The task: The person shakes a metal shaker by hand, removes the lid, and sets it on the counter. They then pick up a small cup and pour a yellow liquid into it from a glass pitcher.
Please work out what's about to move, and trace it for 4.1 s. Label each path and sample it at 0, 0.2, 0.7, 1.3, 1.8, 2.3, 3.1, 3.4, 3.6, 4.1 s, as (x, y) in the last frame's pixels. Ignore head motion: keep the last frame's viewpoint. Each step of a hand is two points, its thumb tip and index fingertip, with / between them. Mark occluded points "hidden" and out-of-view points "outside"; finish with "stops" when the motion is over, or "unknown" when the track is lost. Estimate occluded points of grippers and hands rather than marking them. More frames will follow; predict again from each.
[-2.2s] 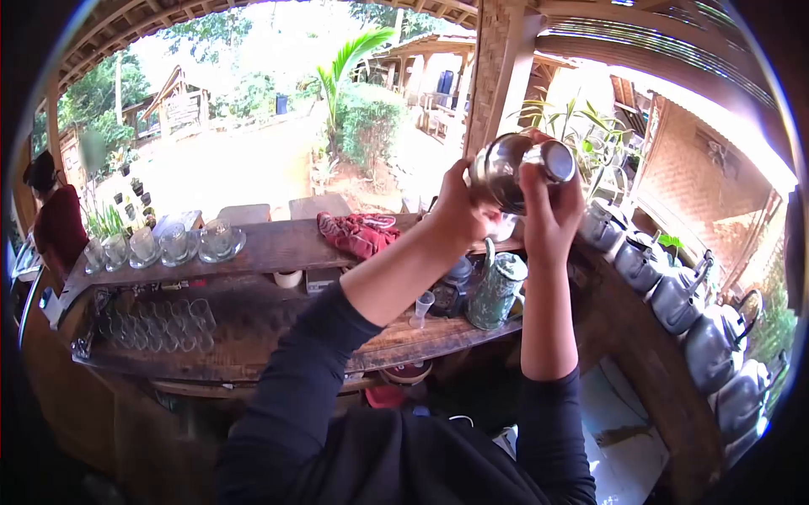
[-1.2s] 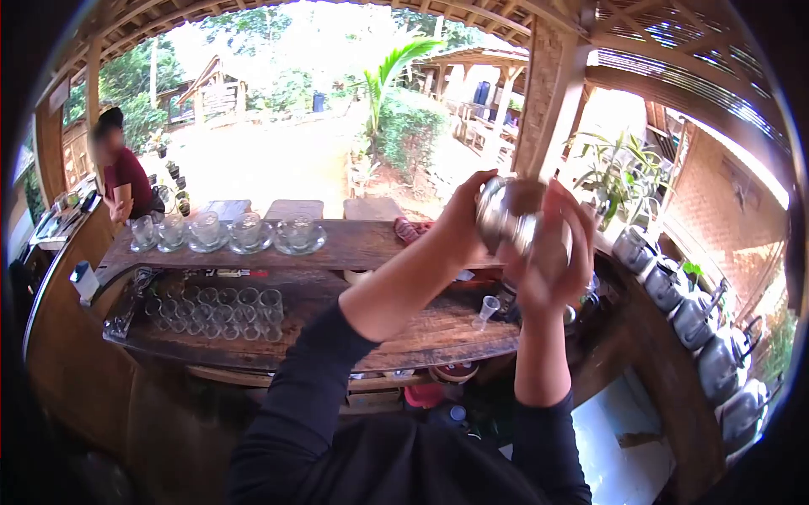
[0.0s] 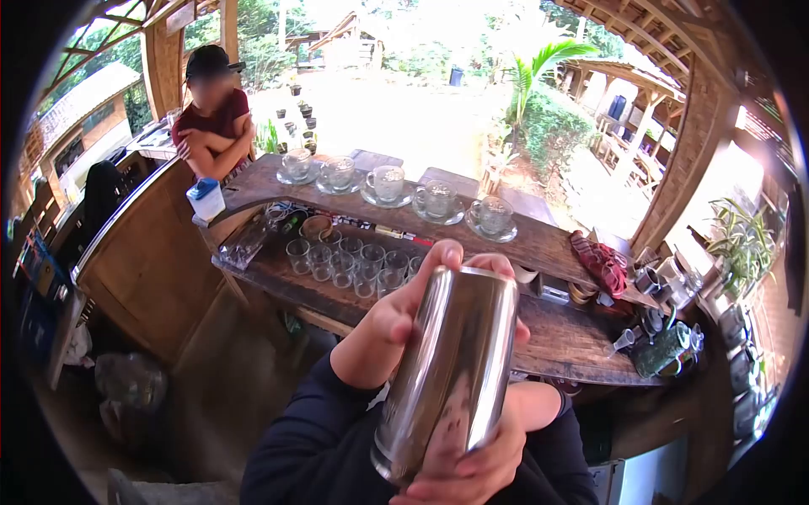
stainless steel cocktail shaker: (449, 372) (417, 256) (375, 261) (353, 294) (398, 292) (553, 227) (730, 237) (739, 306) (724, 241) (661, 240)
small metal shaker cap: hidden (442, 272) (388, 280) (355, 343) (420, 333) (593, 230) (752, 240) (721, 394) (746, 249) (683, 254)
left hand: (395, 286)/(465, 245) (392, 227)/(425, 221) (363, 242)/(394, 229) (345, 247)/(387, 233) (376, 256)/(428, 249) (524, 224)/(549, 220) (709, 225)/(720, 236) (736, 232)/(747, 240) (702, 218)/(710, 229) (656, 221)/(662, 226)
right hand: (423, 438)/(407, 459) (401, 279)/(428, 242) (366, 296)/(372, 258) (346, 347)/(348, 311) (386, 334)/(407, 292) (571, 245)/(593, 215) (745, 243)/(755, 232) (749, 292)/(748, 273) (739, 252)/(746, 242) (678, 260)/(687, 238)

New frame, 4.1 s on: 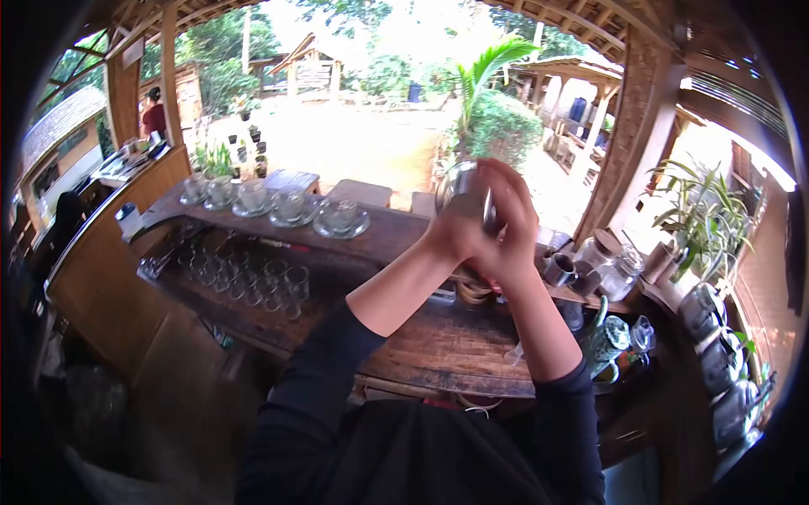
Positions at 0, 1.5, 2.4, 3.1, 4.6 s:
stainless steel cocktail shaker: (461, 196) (260, 337) (289, 330) (289, 319) (302, 289)
small metal shaker cap: (470, 202) (281, 312) (320, 260) (354, 323) (354, 323)
left hand: (471, 175)/(498, 184) (268, 363)/(253, 316) (268, 364)/(300, 316) (309, 346)/(273, 303) (286, 289)/(298, 296)
right hand: (465, 213)/(480, 177) (262, 308)/(277, 310) (304, 260)/(306, 251) (339, 324)/(349, 300) (306, 306)/(323, 276)

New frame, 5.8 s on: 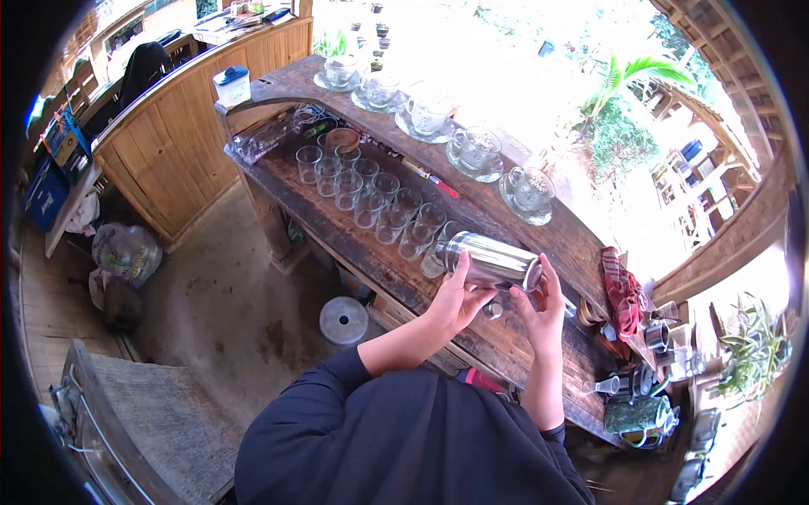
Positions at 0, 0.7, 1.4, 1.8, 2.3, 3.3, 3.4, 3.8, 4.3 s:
stainless steel cocktail shaker: (490, 261) (478, 334) (488, 359) (533, 344) (545, 344) (596, 352) (608, 354) (602, 348) (602, 348)
small metal shaker cap: (493, 309) (493, 309) (514, 309) (556, 330) (567, 333) (614, 345) (630, 350) (616, 336) (624, 340)
left hand: (461, 254)/(481, 258) (473, 357)/(460, 300) (477, 390)/(484, 330) (519, 369)/(530, 321) (530, 367)/(548, 322) (584, 375)/(596, 335) (597, 369)/(597, 336) (594, 368)/(604, 336) (602, 402)/(611, 374)
right hand: (511, 291)/(541, 256) (513, 333)/(511, 327) (511, 315)/(519, 305) (553, 345)/(568, 328) (563, 347)/(579, 329) (609, 354)/(622, 340) (618, 367)/(638, 349) (653, 436)/(661, 430) (655, 436)/(652, 432)

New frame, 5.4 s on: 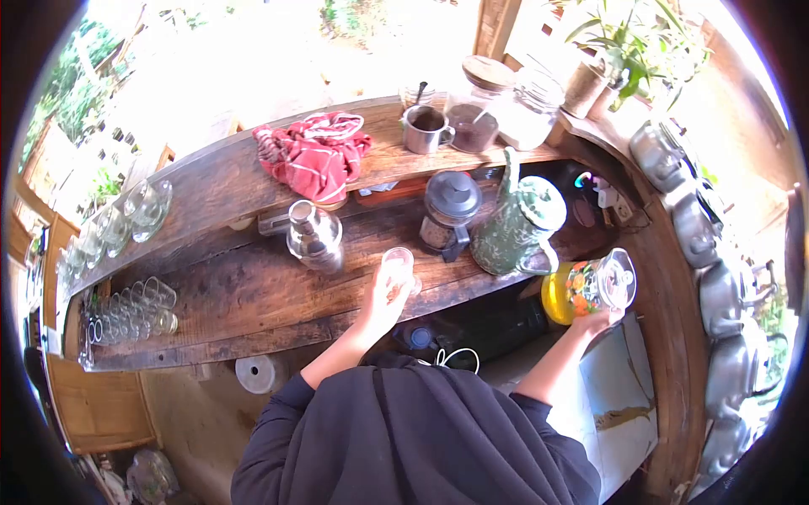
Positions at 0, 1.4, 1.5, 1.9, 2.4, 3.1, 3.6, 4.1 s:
small clear measuring cup: (398, 268) (435, 355) (435, 358) (435, 362) (436, 356) (438, 343) (424, 330) (433, 301)
glass pitcher with fruit print and lid: (589, 288) (506, 338) (504, 338) (501, 347) (494, 341) (489, 327) (486, 299) (542, 283)
left hand: (407, 285)/(400, 262) (422, 372)/(437, 340) (420, 376)/(434, 345) (421, 379)/(436, 345) (421, 375)/(435, 337) (424, 364)/(437, 325) (419, 353)/(426, 310) (429, 327)/(432, 288)
right hand: (623, 293)/(619, 271) (560, 321)/(543, 273) (552, 324)/(545, 279) (541, 336)/(546, 284) (526, 328)/(533, 275) (510, 314)/(528, 260) (511, 282)/(519, 244) (598, 255)/(560, 238)

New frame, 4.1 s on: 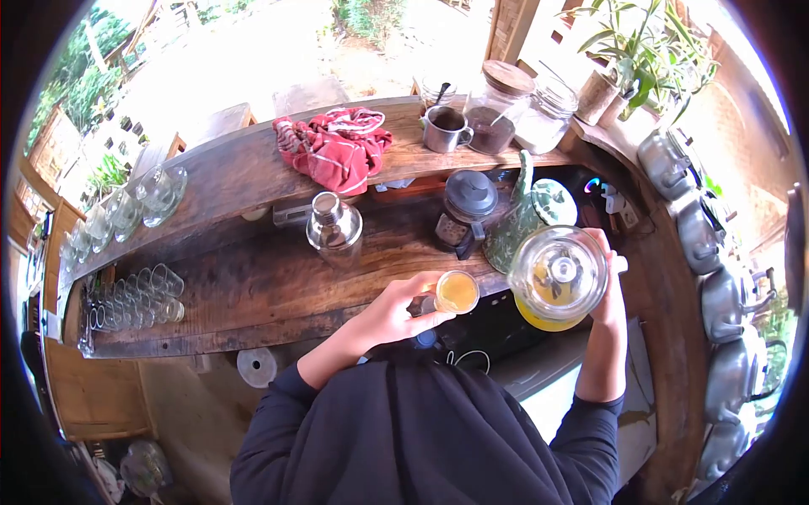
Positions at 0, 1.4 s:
small clear measuring cup: (454, 293) (456, 258)
glass pitcher with fruit print and lid: (557, 278) (594, 225)
left hand: (448, 318)/(454, 280) (449, 275)/(453, 239)
right hand: (611, 251)/(575, 236) (625, 239)/(611, 223)

